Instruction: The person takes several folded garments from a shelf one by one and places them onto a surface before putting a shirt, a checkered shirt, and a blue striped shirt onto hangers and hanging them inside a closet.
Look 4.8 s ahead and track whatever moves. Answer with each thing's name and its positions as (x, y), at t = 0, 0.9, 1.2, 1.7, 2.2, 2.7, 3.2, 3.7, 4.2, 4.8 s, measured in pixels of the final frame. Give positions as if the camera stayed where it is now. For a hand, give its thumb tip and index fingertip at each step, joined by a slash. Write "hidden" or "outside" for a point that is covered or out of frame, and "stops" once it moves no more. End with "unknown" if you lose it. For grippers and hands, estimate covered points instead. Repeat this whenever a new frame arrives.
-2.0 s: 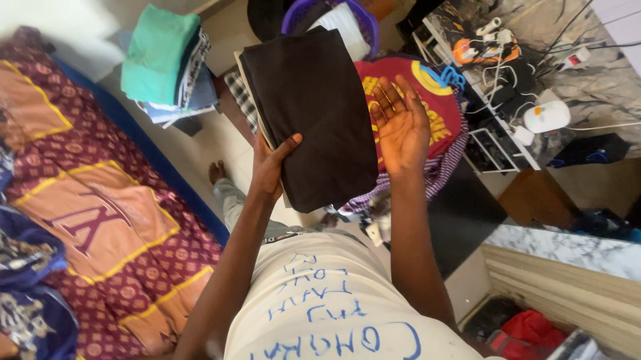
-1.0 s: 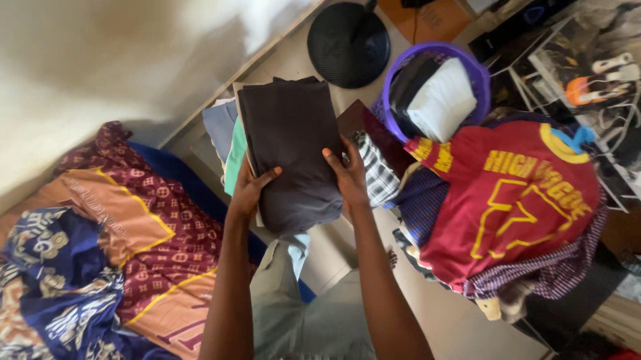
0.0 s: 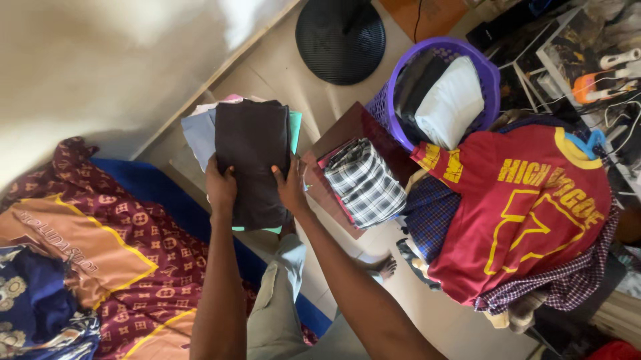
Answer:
red and yellow jersey on a blue hanger: (531, 210) (531, 210) (531, 210) (531, 210) (531, 210) (531, 210) (531, 210) (518, 207) (633, 237) outside
left hand: (229, 166)/(214, 150) (360, 220)/(382, 209) (465, 281)/(478, 269) outside outside outside (565, 211)/(559, 193) (557, 203)/(546, 196) outside outside
right hand: (273, 168)/(293, 151) (494, 242)/(459, 218) (634, 352)/(605, 317) outside outside outside (632, 208)/(635, 202) (585, 186)/(607, 174) outside outside

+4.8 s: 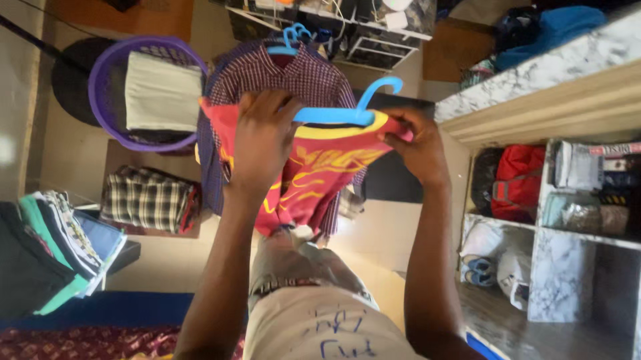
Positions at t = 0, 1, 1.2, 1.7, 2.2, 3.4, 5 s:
red and yellow jersey on a blue hanger: (311, 160) (418, 234) (432, 237) (456, 237) (522, 225) outside hidden
left hand: (295, 124)/(299, 108) (511, 277)/(506, 276) (526, 288)/(519, 289) (593, 292)/(589, 286) (632, 252)/outside outside unknown
right hand: (379, 137)/(385, 113) (531, 265)/(556, 249) (552, 274)/(579, 260) (599, 281)/outside outside outside unknown

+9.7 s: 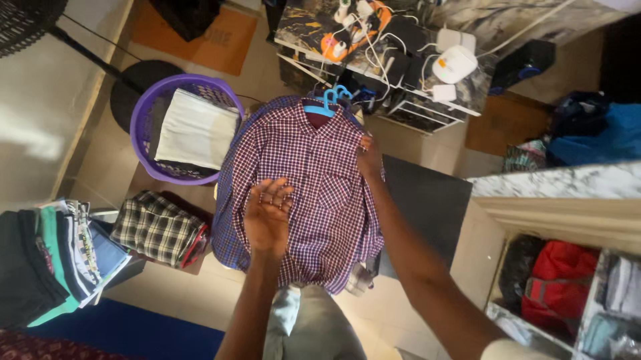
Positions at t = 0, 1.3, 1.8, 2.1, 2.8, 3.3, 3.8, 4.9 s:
maroon checkered shirt on a blue hanger: (312, 190) (324, 255) (324, 281) (345, 311) outside outside outside hidden
left hand: (255, 194)/(268, 182) (349, 262)/(339, 227) (342, 321)/(346, 298) outside outside outside outside unknown
right hand: (356, 143)/(362, 133) (398, 263)/(403, 247) (431, 318)/(451, 314) outside outside outside outside outside

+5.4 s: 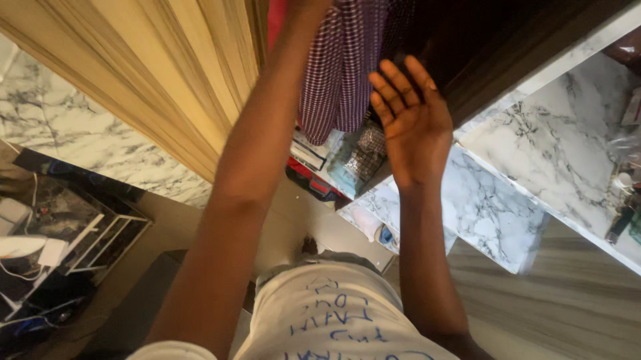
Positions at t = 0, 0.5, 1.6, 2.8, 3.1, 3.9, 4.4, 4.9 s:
right hand: (434, 86)/(407, 61) (424, 92)/(395, 66) (350, 317)/(324, 307) outside outside outside outside outside

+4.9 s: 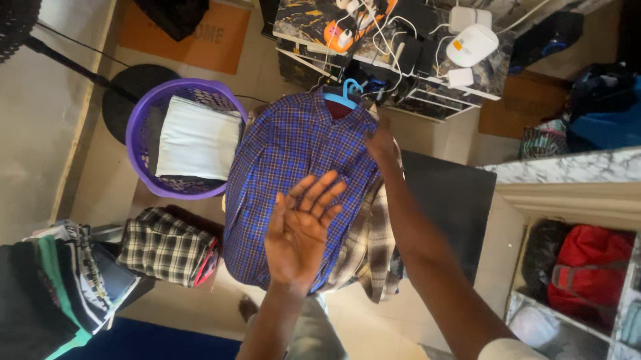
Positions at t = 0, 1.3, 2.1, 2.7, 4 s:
blue patterned shirt on a blue hanger: (301, 175) (309, 320) outside outside outside
left hand: (278, 196)/(312, 178) outside outside outside outside
right hand: (366, 130)/(386, 111) (418, 324)/(425, 314) outside outside outside

